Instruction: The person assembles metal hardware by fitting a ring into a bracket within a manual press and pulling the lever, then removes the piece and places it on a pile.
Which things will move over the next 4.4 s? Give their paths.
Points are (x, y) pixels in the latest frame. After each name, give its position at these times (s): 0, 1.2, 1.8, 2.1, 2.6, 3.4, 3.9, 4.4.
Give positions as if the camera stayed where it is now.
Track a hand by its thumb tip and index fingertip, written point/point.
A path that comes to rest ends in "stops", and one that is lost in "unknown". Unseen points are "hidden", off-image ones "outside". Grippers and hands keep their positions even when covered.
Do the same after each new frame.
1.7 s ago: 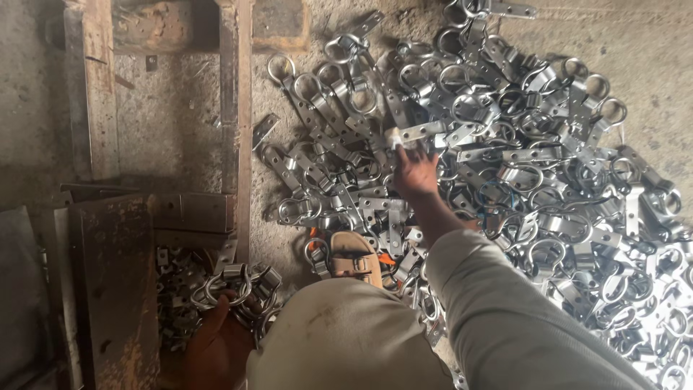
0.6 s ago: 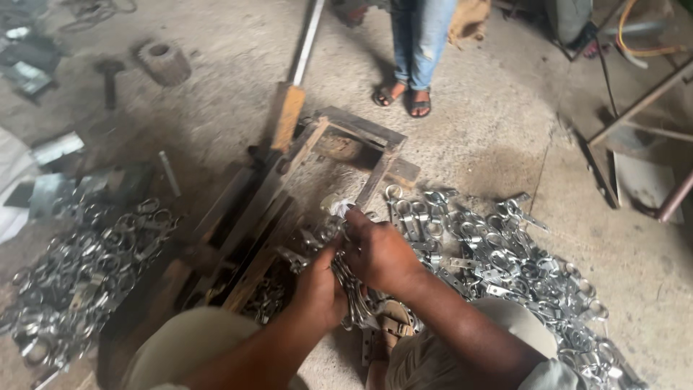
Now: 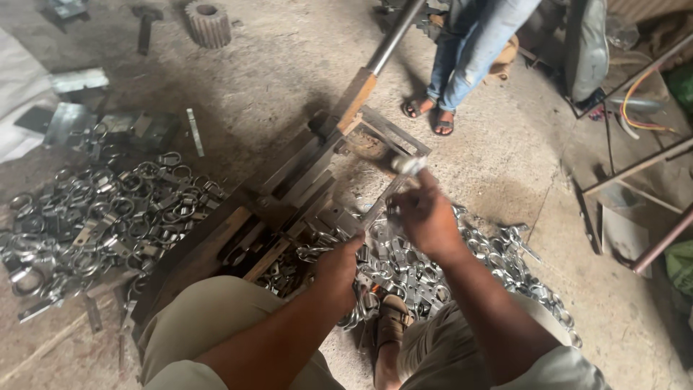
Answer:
bunch of metal ring brackets: (346, 265) (321, 254) (322, 256) (323, 253) (310, 248) (307, 245) stops
metal ring bracket: (394, 211) (370, 170) (347, 170) (338, 179) (333, 188) (332, 188) (345, 164) (332, 166)
left hand: (360, 234)/(363, 243) (344, 224)/(342, 241) (335, 237)/(331, 258) (338, 235)/(336, 256) (327, 233)/(305, 260) (329, 233)/(300, 262) (326, 236)/(303, 263) (322, 238)/(319, 259)
right hand: (404, 203)/(409, 184) (373, 195)/(389, 171) (344, 187)/(362, 161) (347, 200)/(351, 173) (340, 207)/(344, 182) (337, 206)/(341, 180) (337, 180)/(352, 159) (337, 182)/(344, 167)

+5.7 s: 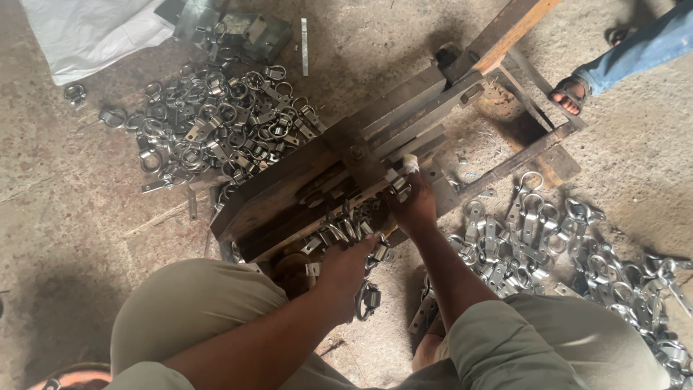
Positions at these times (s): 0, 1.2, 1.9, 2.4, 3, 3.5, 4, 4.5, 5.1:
bunch of metal ring brackets: (352, 236) (342, 237) (347, 249) (344, 244) (344, 233) stops
metal ring bracket: (398, 185) (310, 34) hidden hidden hidden hidden hidden hidden hidden
metal ring bracket: hidden hidden (423, 181) (408, 196) (402, 196) (412, 191) (446, 176) (409, 181) (404, 185)
left hand: (373, 235)/(362, 250) (357, 234)/(358, 242) (380, 253)/(373, 263) (377, 251)/(374, 255) (367, 235)/(366, 245) (358, 234)/(356, 240) (356, 236)/(355, 243) (356, 237)/(357, 242) (360, 241)/(361, 247)
right hand: (387, 195)/(402, 174) (405, 188)/(429, 180) (413, 211)/(442, 184) (407, 222)/(425, 189) (400, 221)/(416, 190) (414, 209)/(433, 181) (437, 197)/(475, 178) (403, 195)/(426, 176) (394, 197)/(416, 175)

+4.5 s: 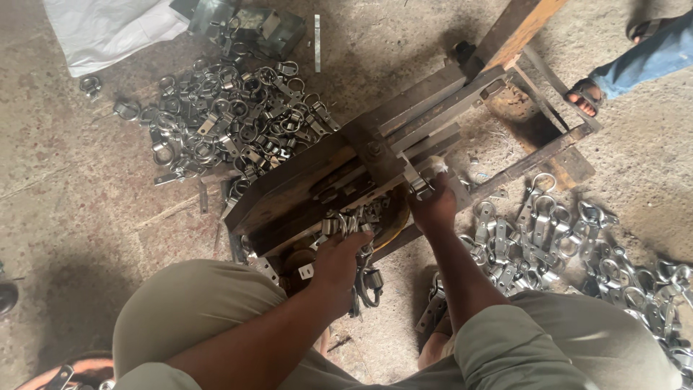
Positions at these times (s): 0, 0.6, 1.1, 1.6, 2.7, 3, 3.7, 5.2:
bunch of metal ring brackets: (349, 230) (351, 231) (347, 234) (358, 233) (358, 251) (355, 251) (353, 251) (365, 246)
metal ring bracket: (416, 180) (411, 184) (458, 196) (249, 38) hidden hidden hidden hidden
metal ring bracket: hidden hidden hidden hidden (420, 182) (418, 196) (419, 189) (410, 182)
left hand: (366, 233)/(367, 238) (371, 237)/(371, 243) (365, 236)/(372, 245) (381, 241)/(385, 241) (386, 259)/(383, 269) (384, 257)/(383, 264) (377, 250)/(378, 264) (388, 252)/(388, 265)
right hand: (409, 194)/(433, 176) (401, 195)/(423, 174) (468, 181)/(444, 181) (406, 183)/(409, 180) (420, 206)/(440, 186) (415, 214)/(430, 188) (415, 205)/(431, 186) (398, 190)/(417, 172)

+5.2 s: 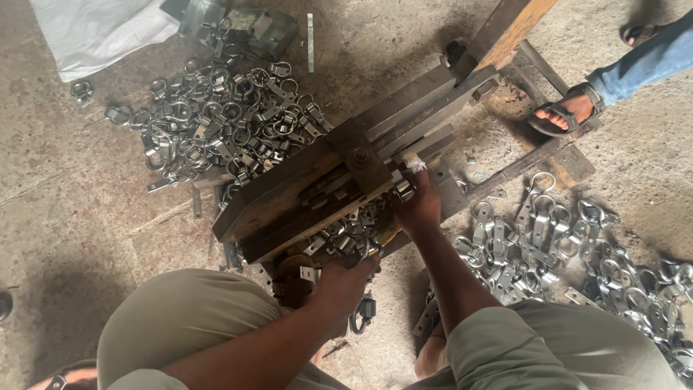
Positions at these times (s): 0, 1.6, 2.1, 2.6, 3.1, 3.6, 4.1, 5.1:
metal ring bracket: (402, 185) (399, 180) (452, 199) (247, 27) hidden hidden hidden hidden
metal ring bracket: hidden hidden hidden hidden (418, 191) (406, 179) (396, 196) (424, 173)
left hand: (374, 259)/(376, 272) (375, 260)/(378, 271) (375, 260)/(379, 269) (379, 259)/(382, 268) (380, 267)/(378, 265) (380, 270)/(379, 268) stops
right hand: (389, 194)/(408, 175) (386, 190)/(403, 170) (468, 178)/(454, 170) (394, 195)/(409, 195) (421, 200)/(438, 185) (418, 181)/(437, 164) (401, 185)/(421, 168) (410, 188)/(440, 173)

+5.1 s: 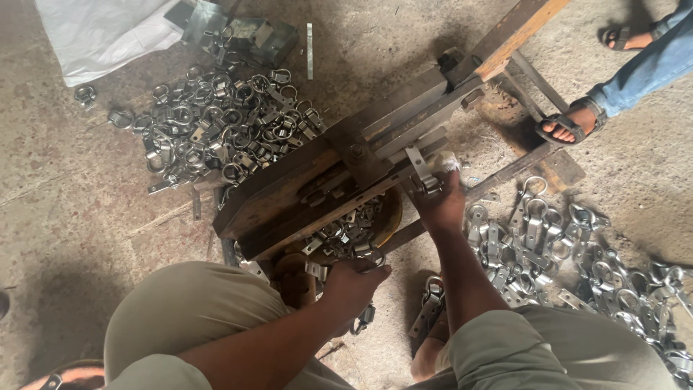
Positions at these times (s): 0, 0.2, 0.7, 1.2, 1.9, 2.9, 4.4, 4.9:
bunch of metal ring brackets: (362, 258) (362, 258) (362, 260) (360, 259) (363, 263) (374, 306) (350, 298) (345, 291)
metal ring bracket: (423, 174) (413, 172) (396, 188) (396, 187) (475, 119) hidden hidden hidden
metal ring bracket: hidden hidden hidden hidden hidden (426, 178) (399, 190) (412, 174)
left hand: (387, 269)/(383, 278) (387, 268)/(385, 280) (389, 270)/(387, 282) (387, 271)/(385, 278) (388, 280)/(387, 287) (383, 296)/(392, 270) (384, 275)/(377, 280) (373, 271)/(368, 278)
right hand: (410, 189)/(440, 174) (400, 182)/(429, 164) (382, 197)/(402, 175) (382, 197)/(400, 172) (488, 138)/(537, 123) (410, 204)/(443, 180) (398, 211)/(407, 183) (402, 183)/(423, 171)

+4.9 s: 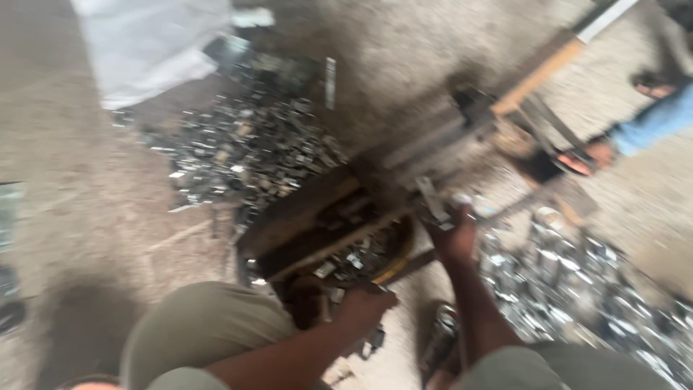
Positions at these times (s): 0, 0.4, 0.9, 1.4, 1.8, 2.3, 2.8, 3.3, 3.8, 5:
bunch of metal ring brackets: (366, 320) (378, 326) (376, 332) (360, 319) (351, 311) (353, 313) (357, 296) (351, 292) (360, 300) (380, 308)
metal ring bracket: (435, 205) (423, 210) (419, 216) (426, 222) (428, 224) (479, 248) (291, 99) hidden hidden hidden
metal ring bracket: hidden hidden hidden hidden hidden hidden hidden hidden (443, 242) (422, 228)
left hand: (395, 301)/(389, 308) (403, 303)/(397, 309) (400, 308)/(393, 312) (406, 310)/(398, 314) (407, 313)/(399, 319) (406, 309)/(401, 318) (408, 282)/(407, 292) (401, 269)/(402, 280) (378, 275)/(379, 283) (392, 288)/(388, 300)
right hand: (425, 213)/(447, 202) (409, 218)/(435, 202) (406, 224)/(426, 207) (411, 231)/(430, 211) (414, 232)/(432, 213) (481, 213)/(481, 203) (432, 267)/(454, 239) (386, 257)/(397, 252) (422, 262)/(446, 250) (416, 242)/(430, 223)

